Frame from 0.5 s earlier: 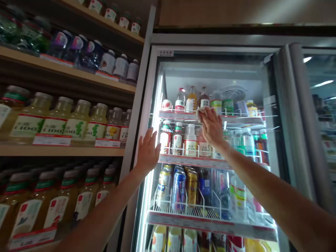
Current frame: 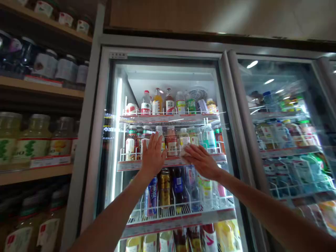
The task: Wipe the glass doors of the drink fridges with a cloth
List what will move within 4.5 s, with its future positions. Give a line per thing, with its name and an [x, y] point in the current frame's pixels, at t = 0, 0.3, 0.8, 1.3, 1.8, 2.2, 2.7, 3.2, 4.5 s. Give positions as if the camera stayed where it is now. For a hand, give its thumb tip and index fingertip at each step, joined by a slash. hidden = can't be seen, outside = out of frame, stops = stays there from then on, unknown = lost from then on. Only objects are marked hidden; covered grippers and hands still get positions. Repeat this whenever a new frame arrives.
small white cloth: [185, 152] [213, 141] [214, 142] [214, 143] [215, 145] [168, 142] [185, 157] [169, 173] [129, 164]
left hand: [165, 148]/[162, 136] [183, 153]/[182, 139] [234, 163]/[227, 150] [215, 147]/[215, 138] [213, 152]/[213, 142] [174, 153]/[175, 142] [179, 166]/[185, 155] [161, 182]/[169, 171] [142, 176]/[143, 165]
right hand: [195, 154]/[185, 148] [216, 148]/[210, 136] [242, 161]/[238, 150] [230, 158]/[233, 145] [228, 161]/[231, 148] [227, 162]/[229, 149] [226, 163]/[227, 150] [208, 166]/[209, 154] [210, 166]/[209, 154]

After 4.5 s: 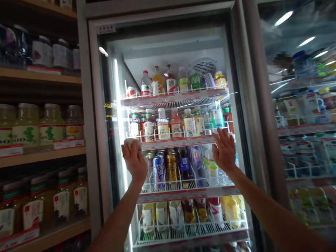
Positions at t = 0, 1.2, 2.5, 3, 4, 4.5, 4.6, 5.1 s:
small white cloth: [131, 143] [210, 127] [227, 146] [204, 125] [148, 138] [160, 172] [157, 173] [133, 153]
left hand: [145, 155]/[144, 144] [204, 136]/[213, 129] [219, 151]/[229, 147] [204, 142]/[212, 133] [155, 154]/[161, 144] [151, 176]/[160, 170] [150, 179]/[160, 174] [141, 166]/[145, 155]
right hand: [214, 145]/[213, 132] [230, 143]/[234, 128] [244, 149]/[247, 133] [238, 151]/[240, 136] [206, 160]/[203, 148] stops

